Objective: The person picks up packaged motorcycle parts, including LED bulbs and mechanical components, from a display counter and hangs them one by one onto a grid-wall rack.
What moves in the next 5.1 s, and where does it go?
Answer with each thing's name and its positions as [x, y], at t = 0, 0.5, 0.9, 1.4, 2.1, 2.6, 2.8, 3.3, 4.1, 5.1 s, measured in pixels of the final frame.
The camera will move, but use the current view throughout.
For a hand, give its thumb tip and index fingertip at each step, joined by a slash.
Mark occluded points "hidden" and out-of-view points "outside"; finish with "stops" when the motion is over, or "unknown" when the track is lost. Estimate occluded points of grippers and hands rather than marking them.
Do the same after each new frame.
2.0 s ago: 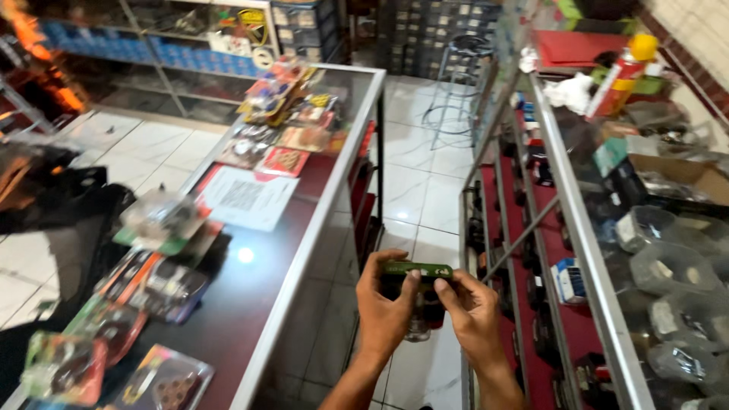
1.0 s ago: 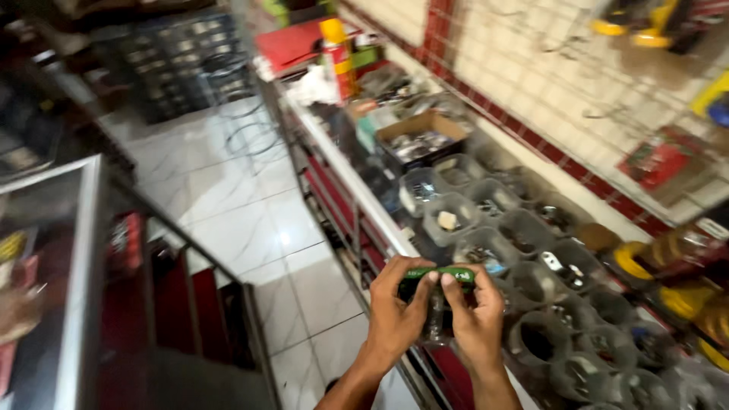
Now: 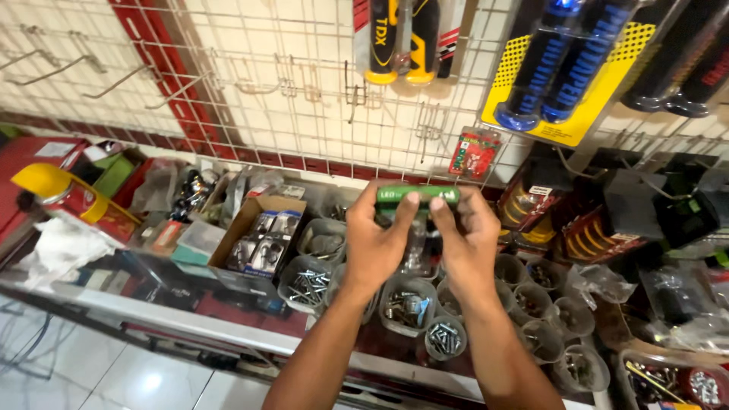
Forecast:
green LED bulb blister pack: [417, 221] [419, 186] [414, 173] [420, 145] [422, 147] [427, 152] stops
left hand: [415, 195]/[409, 194] [415, 158]/[414, 159] [410, 143]/[410, 146] [417, 120]/[397, 121] [416, 128]/[391, 121] [400, 213]/[384, 191] [401, 266]/[386, 244] outside/[353, 405] outside unknown
right hand: [434, 200]/[436, 195] [436, 165]/[437, 157] [430, 161]/[436, 149] [413, 180]/[439, 132] [410, 193]/[433, 137] [413, 240]/[434, 196] [417, 288]/[422, 244] outside/[379, 387] outside unknown

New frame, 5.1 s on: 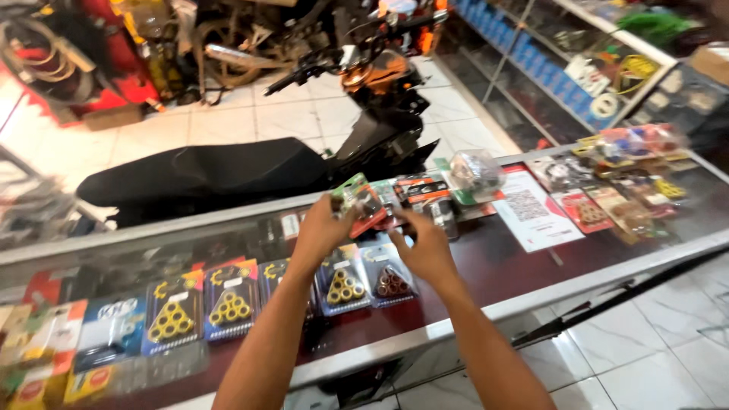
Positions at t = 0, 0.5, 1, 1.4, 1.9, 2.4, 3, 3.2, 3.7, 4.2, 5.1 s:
green LED bulb blister pack: [358, 205] [346, 200] [354, 199] [397, 228] [469, 331] outside outside outside hidden hidden hidden
left hand: [360, 206]/[341, 202] [346, 194]/[330, 211] [346, 194]/[333, 200] [406, 241]/[390, 216] [472, 342]/[465, 310] [621, 408]/[612, 399] outside outside unknown
right hand: [391, 231]/[396, 210] [361, 204]/[363, 184] [368, 195]/[362, 185] [422, 239]/[417, 230] [497, 344]/[493, 328] outside outside outside outside unknown

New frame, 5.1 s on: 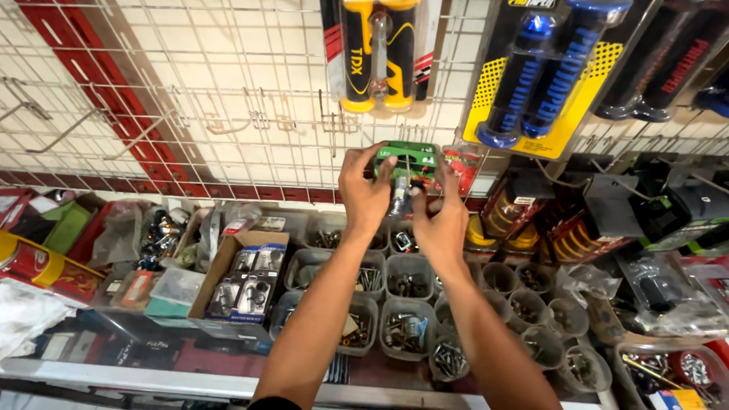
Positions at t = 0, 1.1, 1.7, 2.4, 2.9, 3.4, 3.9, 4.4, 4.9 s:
left hand: [392, 160]/[383, 146] [388, 192]/[374, 181] [390, 267]/[375, 241] outside outside unknown
right hand: [419, 194]/[443, 159] [416, 209]/[428, 178] [424, 284]/[430, 248] outside outside unknown

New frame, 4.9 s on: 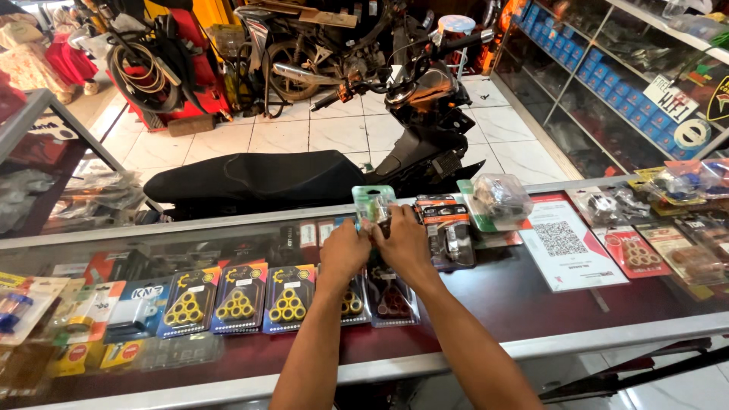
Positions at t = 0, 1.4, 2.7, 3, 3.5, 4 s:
green LED bulb blister pack: [375, 212] outside hidden hidden hidden hidden
left hand: [365, 228]/[356, 231] outside unknown
right hand: [373, 227]/[391, 212] outside unknown

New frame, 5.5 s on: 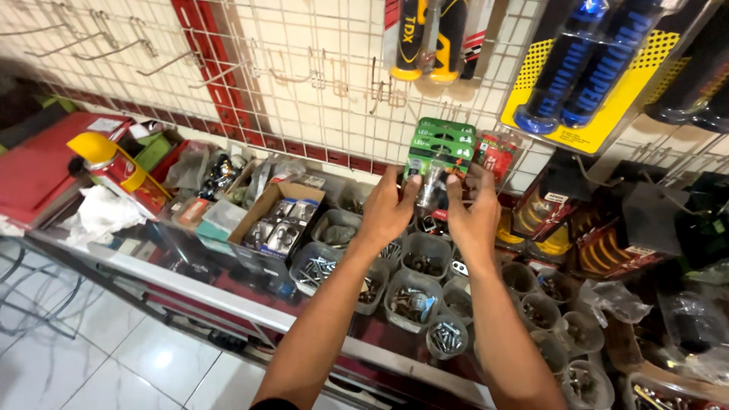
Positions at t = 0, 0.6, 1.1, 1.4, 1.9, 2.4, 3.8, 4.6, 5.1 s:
left hand: [417, 179]/[406, 171] [387, 267]/[366, 245] [323, 404]/[289, 385] outside outside unknown
right hand: [451, 177]/[468, 165] [431, 277]/[452, 245] [344, 396]/[338, 350] outside outside outside unknown

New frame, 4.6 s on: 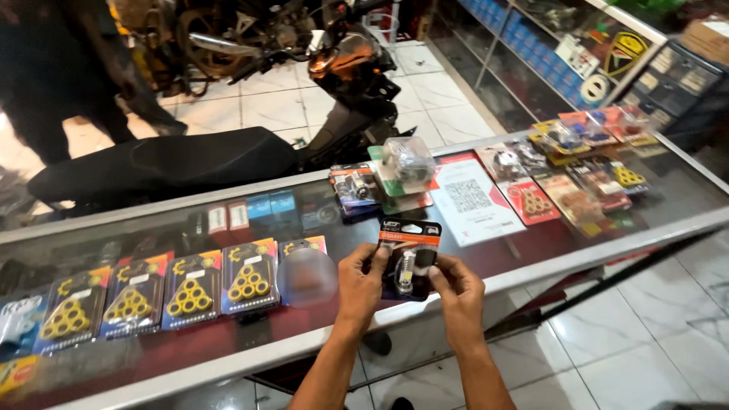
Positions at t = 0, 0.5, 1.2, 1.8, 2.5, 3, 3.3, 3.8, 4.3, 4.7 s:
black and orange LED bulb pack: [407, 260] [437, 295] [579, 369] outside outside hidden hidden hidden hidden hidden
left hand: [386, 247]/[390, 255] [430, 274]/[435, 280] [609, 342]/[601, 338] outside outside unknown
right hand: [432, 269]/[430, 255] [455, 303]/[451, 305] [598, 385]/[594, 381] outside outside unknown

